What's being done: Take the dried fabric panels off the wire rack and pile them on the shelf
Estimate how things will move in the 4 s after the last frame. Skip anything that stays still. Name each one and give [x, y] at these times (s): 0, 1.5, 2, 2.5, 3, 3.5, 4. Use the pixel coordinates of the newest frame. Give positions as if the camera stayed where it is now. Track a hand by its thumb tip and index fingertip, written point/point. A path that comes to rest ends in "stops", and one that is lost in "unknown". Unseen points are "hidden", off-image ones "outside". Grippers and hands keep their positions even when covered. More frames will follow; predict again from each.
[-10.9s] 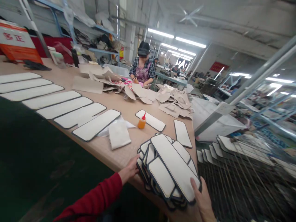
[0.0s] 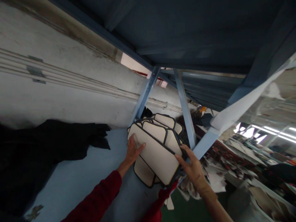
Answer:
stack of white black-edged fabric panels: [154, 151] [154, 150] [151, 155] [149, 157] [149, 160] stops
right hand: [177, 155]/[179, 147] [182, 146]/[181, 145] [183, 151]/[182, 149] [178, 151]/[178, 149] [181, 154]/[179, 156] [177, 145]/[176, 138] [174, 137]/[175, 137]

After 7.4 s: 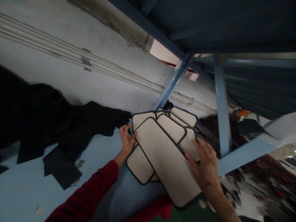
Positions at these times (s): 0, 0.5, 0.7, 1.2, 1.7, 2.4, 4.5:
stack of white black-edged fabric panels: [164, 154] [169, 157] [168, 158] [165, 157] [161, 153] [163, 152] [161, 220]
left hand: [137, 132]/[133, 126] [137, 136]/[141, 136] [137, 136]/[139, 133] [138, 135]/[134, 131] [135, 139]/[136, 134] [130, 125]/[130, 122] unknown
right hand: [188, 152]/[192, 140] [188, 152]/[191, 142] [188, 152]/[191, 143] [188, 159]/[184, 153] [185, 157]/[183, 155] [191, 157]/[189, 156] unknown

